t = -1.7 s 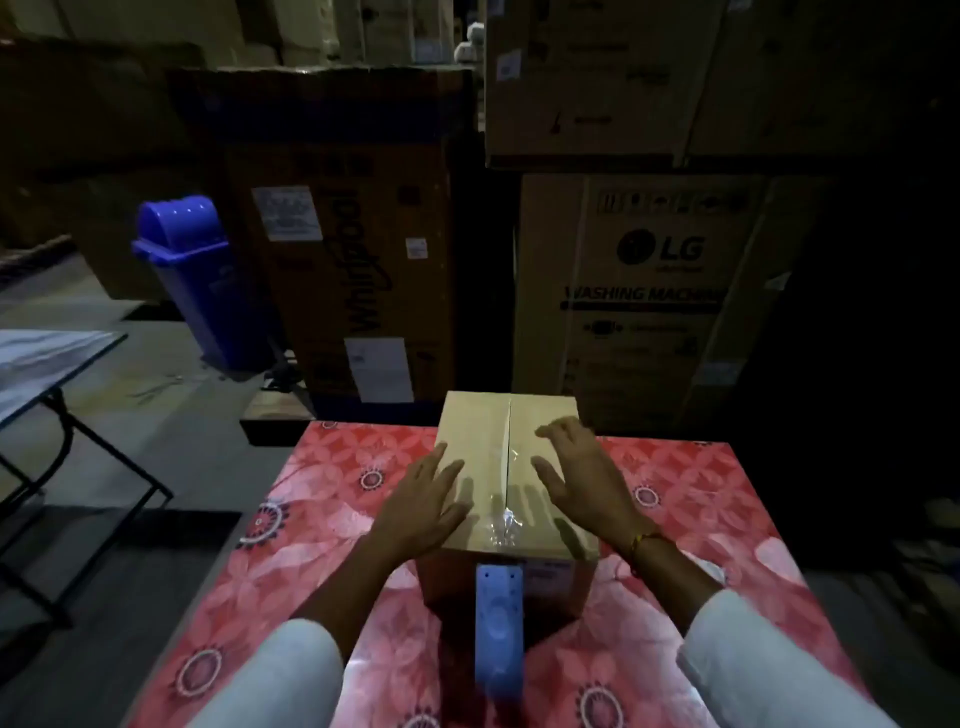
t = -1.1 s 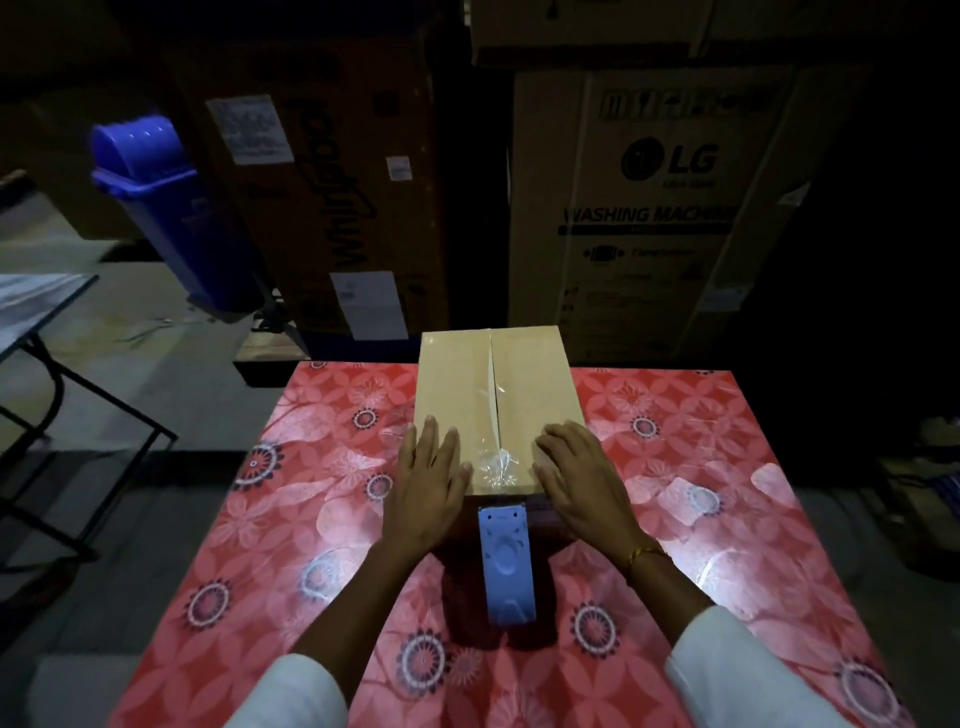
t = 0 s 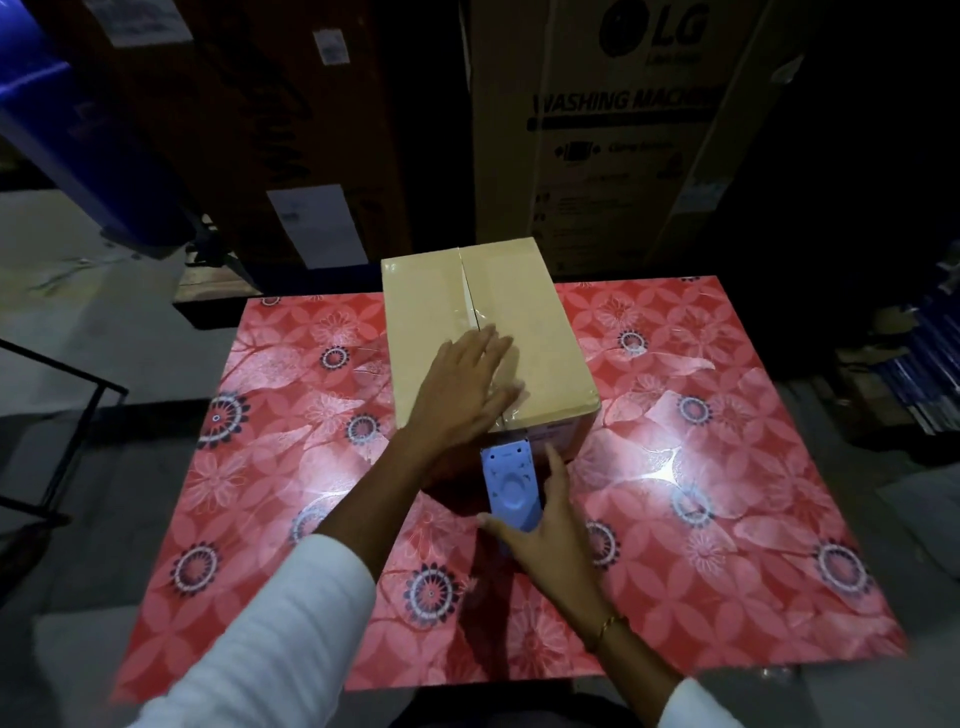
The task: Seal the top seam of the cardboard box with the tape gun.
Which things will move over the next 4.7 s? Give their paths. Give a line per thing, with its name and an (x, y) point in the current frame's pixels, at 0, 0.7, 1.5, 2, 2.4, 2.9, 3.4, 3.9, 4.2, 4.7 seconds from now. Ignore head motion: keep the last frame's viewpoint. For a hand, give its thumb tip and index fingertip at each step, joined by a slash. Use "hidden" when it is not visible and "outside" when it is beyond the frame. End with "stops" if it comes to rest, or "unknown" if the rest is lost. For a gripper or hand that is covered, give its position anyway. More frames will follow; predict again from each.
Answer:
blue tape gun with clear tape roll: (513, 492) (511, 495) (519, 525) (517, 512) (515, 517) (520, 555) (551, 574) (602, 558) (640, 532) (658, 489)
left hand: (514, 375)/(506, 337) (512, 374)/(515, 334) (512, 375)/(515, 336) (495, 359)/(496, 354) (481, 481)/(484, 479) (506, 476)/(499, 473) (499, 499)/(505, 502) (581, 506)/(584, 497) (629, 493)/(618, 469) (615, 477)/(608, 464)
right hand: (477, 519)/(544, 443) (486, 526)/(527, 467) (491, 549)/(532, 503) (490, 536)/(534, 511) (487, 527)/(532, 509) (494, 513)/(513, 532) (544, 542)/(556, 555) (616, 519)/(593, 527) (654, 493)/(639, 523) (684, 461)/(678, 491)

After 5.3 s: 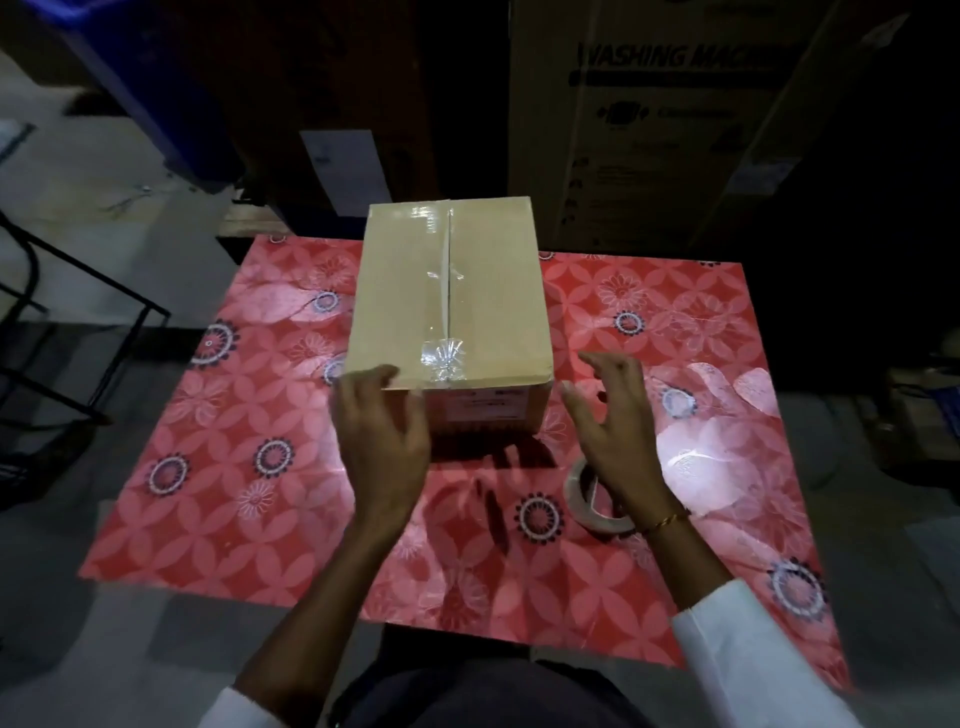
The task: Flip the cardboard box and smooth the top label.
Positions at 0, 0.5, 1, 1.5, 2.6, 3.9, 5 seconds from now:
small cardboard box: (450, 315) (451, 315) (446, 318) (442, 282) stops
left hand: (412, 390)/(397, 374) (409, 363)/(368, 319) (358, 218)/(332, 226) (370, 169)/(380, 180) (413, 161)/(382, 179) (407, 200)/(403, 172) (416, 215)/(392, 140)
right hand: (567, 384)/(577, 355) (486, 361)/(494, 337) (486, 220)/(493, 209) (433, 170)/(464, 179) (438, 162)/(465, 172) (436, 211)/(450, 168) (426, 199)/(449, 157)

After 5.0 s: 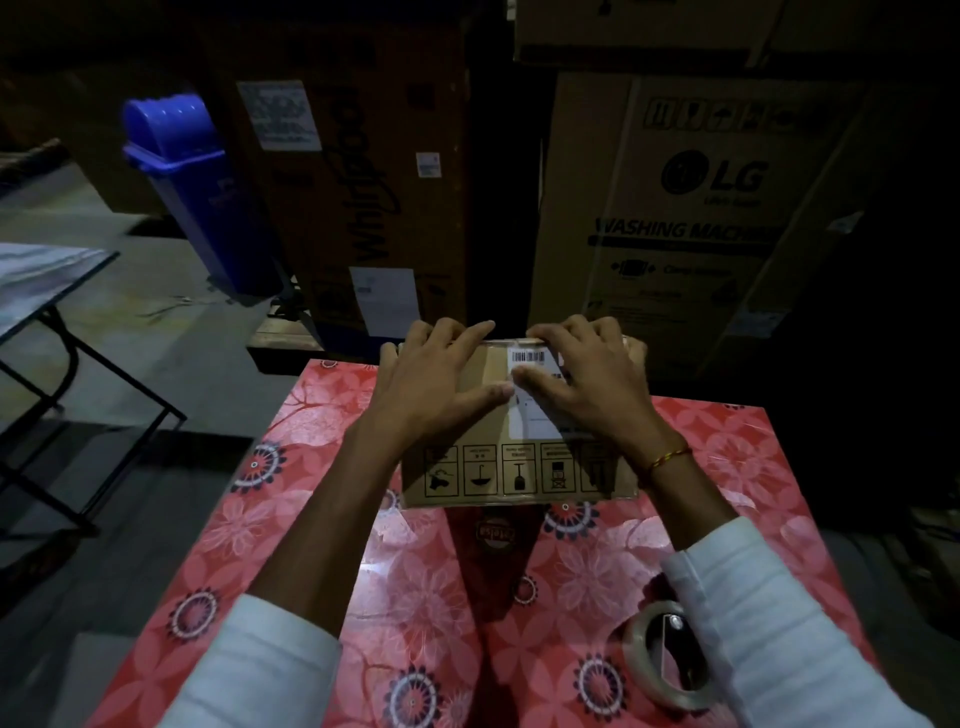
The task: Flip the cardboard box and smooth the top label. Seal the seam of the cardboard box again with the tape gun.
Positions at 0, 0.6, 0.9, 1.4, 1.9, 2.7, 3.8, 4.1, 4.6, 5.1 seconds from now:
small cardboard box: (513, 425) (516, 425) (517, 429) (516, 444) (517, 474) (521, 457) (533, 460) (533, 460) (525, 456) (517, 465)
blue tape gun with clear tape roll: (672, 645) (672, 645) (672, 645) (672, 645) (672, 645) (672, 645) (680, 634) (700, 594) (621, 460) (576, 462)
left hand: (510, 379)/(487, 314) (499, 374)/(492, 323) (507, 388)/(492, 328) (494, 410)/(494, 338) (400, 367)/(398, 381) (436, 476)/(446, 444) (658, 605)/(649, 602) (694, 519)/(684, 538) (474, 428)/(462, 417) (474, 445)/(454, 413)
right hand: (518, 365)/(533, 328) (535, 364)/(536, 327) (526, 377)/(534, 329) (529, 397)/(537, 345) (606, 383)/(630, 363) (600, 501)/(600, 467) (685, 626)/(692, 616) (709, 589)/(696, 570) (630, 449)/(617, 434) (585, 445)/(576, 430)

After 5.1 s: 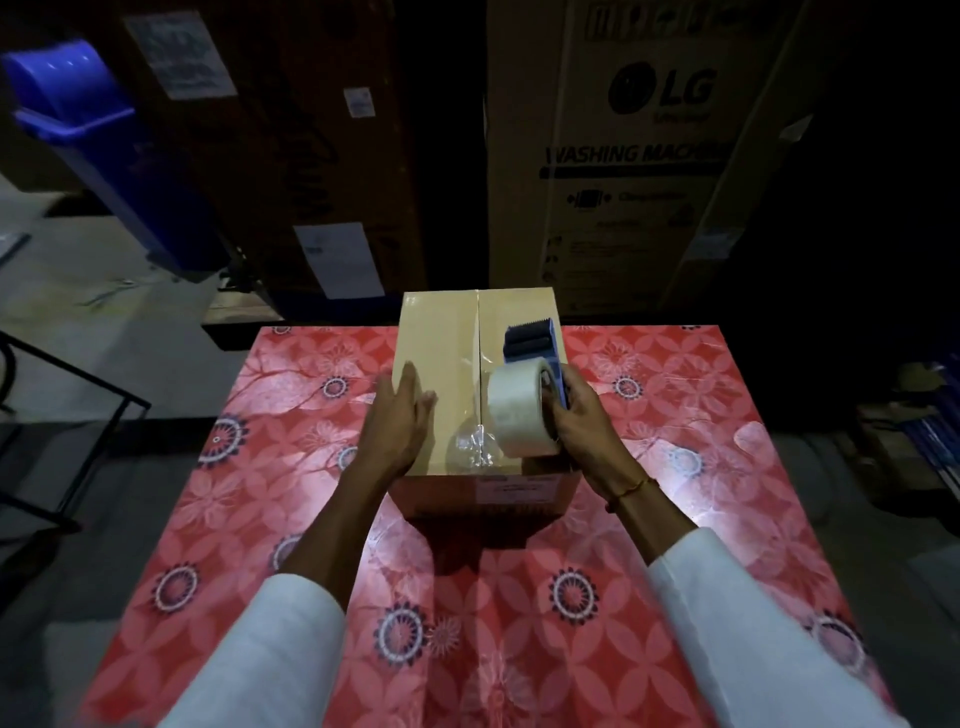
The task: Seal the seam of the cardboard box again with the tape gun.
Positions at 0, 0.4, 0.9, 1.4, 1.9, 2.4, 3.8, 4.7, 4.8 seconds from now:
small cardboard box: (477, 405) (485, 459) stops
blue tape gun with clear tape roll: (526, 393) (543, 474) (504, 485) (507, 482) (503, 476) (511, 480) (500, 466) stops
left hand: (431, 391)/(409, 362) (431, 462)/(409, 421) (496, 423)/(507, 413) (500, 416)/(510, 409) (502, 398)/(508, 414) (515, 426)/(518, 419) (474, 388)/(480, 391) (472, 402)/(474, 404) (472, 402)/(474, 404)
right hand: (537, 376)/(528, 364) (553, 452)/(540, 435) (516, 459)/(509, 429) (527, 400)/(520, 367) (507, 391)/(505, 394) (511, 378)/(512, 380) (509, 382)/(501, 396) (507, 390)/(504, 401) (507, 390)/(503, 400)

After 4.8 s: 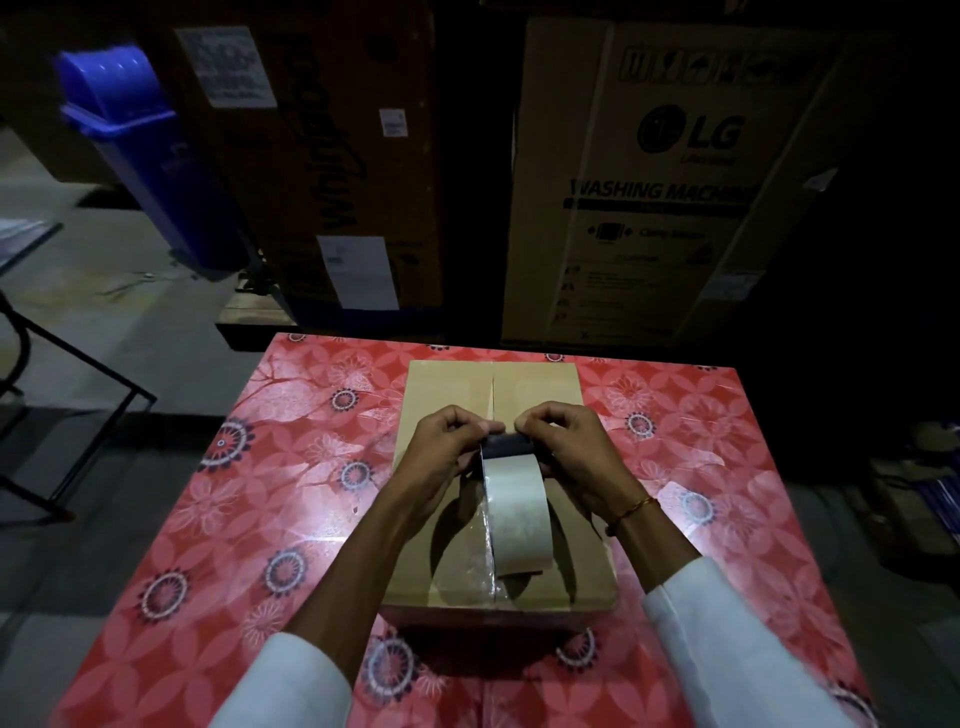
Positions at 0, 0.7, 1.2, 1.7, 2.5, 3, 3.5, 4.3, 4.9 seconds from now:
left hand: (486, 430)/(488, 432) (488, 429)/(493, 435) (475, 404)/(498, 430) (493, 428)/(499, 437) (498, 424)/(496, 438) (497, 426)/(495, 435) (498, 428)/(493, 435) (496, 418)/(498, 428) (498, 431)/(494, 437)
right hand: (522, 420)/(517, 430) (529, 418)/(515, 414) (529, 418)/(517, 421) (528, 420)/(513, 420) (528, 421)/(513, 422) (527, 423)/(511, 425) (547, 398)/(540, 393) (512, 418)/(507, 429) (513, 428)/(514, 436)

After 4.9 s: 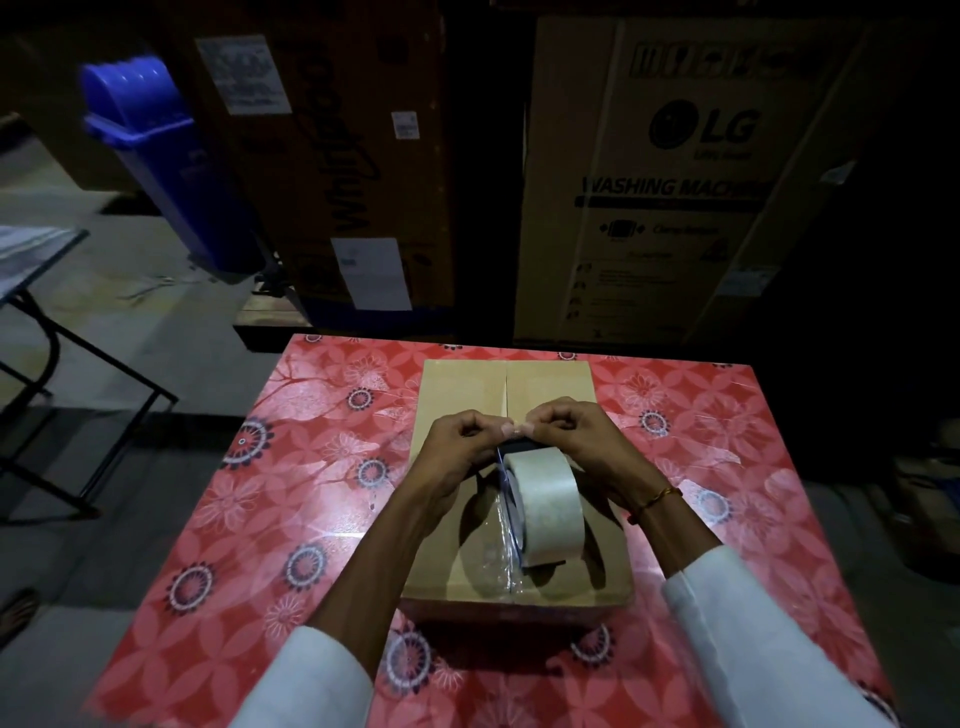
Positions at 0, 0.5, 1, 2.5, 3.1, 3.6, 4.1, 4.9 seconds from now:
blue tape gun with clear tape roll: (540, 498) (540, 497) (536, 501) (513, 485) (490, 482) (488, 475) (506, 469) (674, 508)
left hand: (512, 429)/(508, 435) (508, 424)/(503, 436) (507, 420)/(506, 438) (484, 408)/(491, 415) (469, 387)/(474, 399) (473, 377)/(476, 388) (461, 383)/(463, 397) (707, 447)/(700, 414)
right hand: (526, 425)/(527, 433) (529, 418)/(526, 432) (522, 415)/(525, 430) (522, 468)/(509, 434) (489, 453)/(481, 426) (490, 449)/(483, 410) (519, 448)/(517, 409) (702, 493)/(705, 441)

